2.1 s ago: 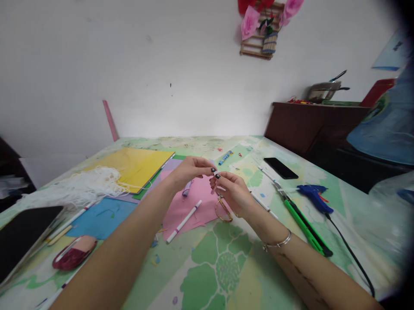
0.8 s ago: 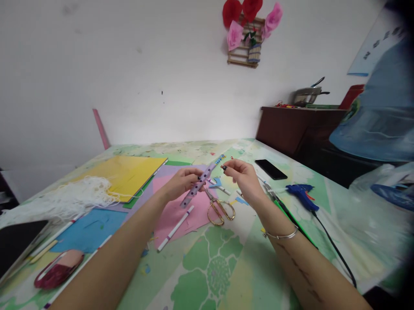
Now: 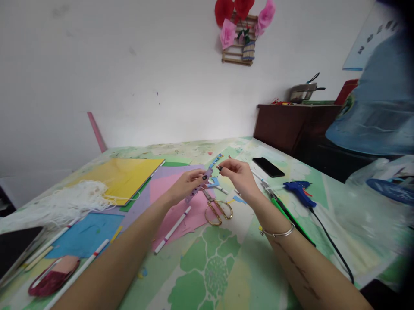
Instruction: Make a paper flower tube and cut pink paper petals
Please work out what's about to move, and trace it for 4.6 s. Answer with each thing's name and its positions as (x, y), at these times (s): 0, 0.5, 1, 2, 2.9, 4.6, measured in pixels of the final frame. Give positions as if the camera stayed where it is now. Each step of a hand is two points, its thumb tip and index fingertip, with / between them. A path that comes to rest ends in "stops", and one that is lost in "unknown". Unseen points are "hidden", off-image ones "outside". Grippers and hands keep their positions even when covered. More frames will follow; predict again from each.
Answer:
purple paper tube with black dots: (199, 186) (198, 186) (198, 185) (193, 192) (196, 194) (190, 184)
left hand: (210, 176)/(212, 178) (209, 180)/(210, 180) (206, 181)/(209, 179) (201, 183)/(205, 178) (203, 185)/(206, 182) (199, 176)/(205, 176)
right hand: (221, 171)/(218, 169) (223, 174)/(215, 173) (217, 178)/(213, 177) (215, 180)/(209, 181) (213, 184)/(207, 185) unknown

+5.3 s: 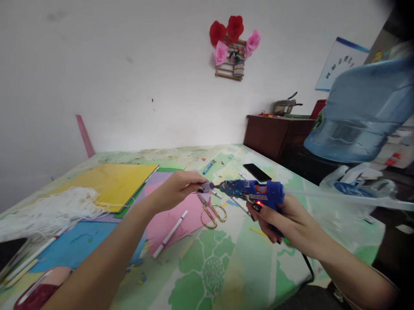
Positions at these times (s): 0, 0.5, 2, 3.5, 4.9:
blue hot glue gun: (257, 195) (254, 199) (261, 205) (261, 202) (277, 200)
left hand: (201, 185)/(210, 189) (204, 186)/(211, 192) (207, 189)/(212, 196) (208, 191)/(210, 190) (204, 182)/(211, 184)
right hand: (254, 209)/(258, 221) (254, 213)/(266, 230) (261, 219)/(271, 235) (255, 212)/(258, 230) (267, 213)/(265, 232)

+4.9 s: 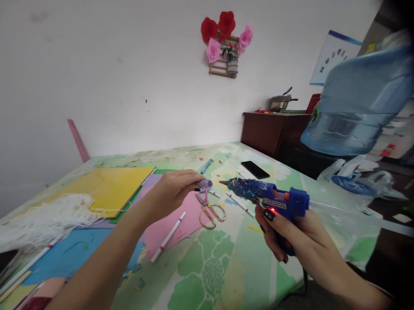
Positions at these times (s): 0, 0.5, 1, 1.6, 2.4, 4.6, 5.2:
purple paper tube with black dots: (202, 184) (206, 188) (206, 189) (207, 189) (207, 190) (193, 186) (186, 183)
blue hot glue gun: (273, 198) (265, 206) (266, 209) (266, 211) (265, 214) hidden (285, 199)
left hand: (199, 183)/(207, 184) (196, 185)/(212, 186) (196, 185)/(212, 187) (196, 185)/(212, 187) (197, 186)/(213, 188) (195, 181)/(204, 183) (190, 175)/(197, 171)
right hand: (264, 212)/(262, 231) (261, 224)/(272, 250) (262, 227)/(278, 251) (264, 229)/(274, 247) (264, 228)/(272, 246) unknown

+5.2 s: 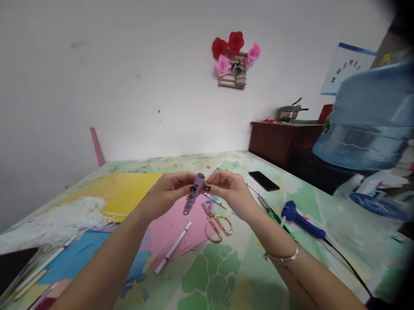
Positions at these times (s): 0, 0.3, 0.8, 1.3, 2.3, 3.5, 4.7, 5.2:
purple paper tube with black dots: (193, 194) (176, 181) (178, 169) (181, 170) (183, 173) (181, 173) (179, 180) (176, 184)
small pink paper tassel: (208, 193) (207, 171) (206, 178) (205, 185) (197, 190) (200, 187) (195, 193) (192, 188)
left hand: (198, 186)/(205, 182) (184, 174)/(191, 171) (173, 170)/(186, 165) (175, 171)/(188, 166) (179, 174)/(191, 169) (179, 173)/(190, 168) (187, 175)/(192, 174) (185, 172)/(190, 170)
right hand: (204, 187)/(207, 185) (201, 161)/(201, 160) (197, 167)/(194, 168) (197, 170)/(193, 171) (201, 171)/(198, 168) (205, 167)/(199, 167) (197, 176)/(191, 175) (198, 171)/(189, 166)

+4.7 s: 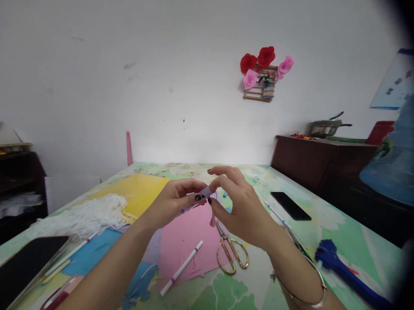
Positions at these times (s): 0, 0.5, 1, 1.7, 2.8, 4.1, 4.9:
purple paper tube with black dots: (197, 199) (193, 203) (195, 205) (199, 210) (196, 216) (193, 211) (192, 205)
small pink paper tassel: (213, 217) (210, 210) (209, 203) (217, 205) (215, 208) (206, 194) (198, 188)
left hand: (206, 195)/(211, 194) (204, 191)/(209, 188) (205, 190)/(209, 187) (209, 193)/(214, 188) (207, 200)/(214, 195) (202, 189)/(206, 184) (197, 183)/(193, 176)
right hand: (217, 198)/(211, 196) (219, 194)/(210, 187) (232, 177)/(230, 181) (217, 184)/(217, 179) (222, 187)/(214, 189) (223, 183)/(225, 183) (226, 173)/(222, 187)

